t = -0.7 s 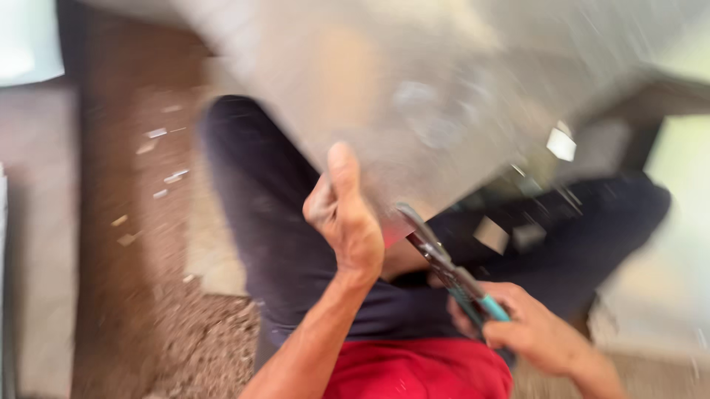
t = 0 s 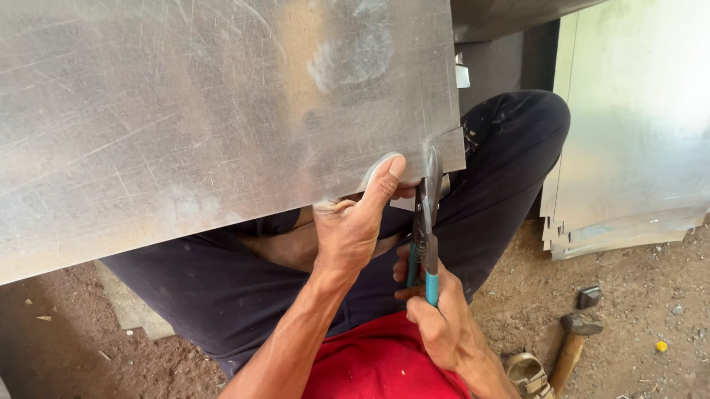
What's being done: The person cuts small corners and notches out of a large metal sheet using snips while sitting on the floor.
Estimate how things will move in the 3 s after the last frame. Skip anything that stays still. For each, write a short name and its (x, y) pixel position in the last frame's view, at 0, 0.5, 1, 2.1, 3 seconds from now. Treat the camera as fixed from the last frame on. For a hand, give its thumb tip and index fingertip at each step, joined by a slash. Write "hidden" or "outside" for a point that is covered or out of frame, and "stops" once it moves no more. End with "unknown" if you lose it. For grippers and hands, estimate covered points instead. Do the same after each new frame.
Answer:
large metal sheet: (222, 111) (206, 99) (151, 96) (246, 60) (274, 102)
teal-handled tin snips: (427, 225) (440, 222) (425, 223) (305, 231) (434, 261)
left hand: (396, 167)/(397, 156) (382, 161)/(383, 160) (161, 195)/(147, 183) (197, 199)/(204, 191) (424, 192)/(426, 187)
right hand: (414, 302)/(399, 258) (457, 275)/(461, 263) (429, 284)/(424, 278) (318, 304)/(311, 293) (410, 330)/(396, 285)

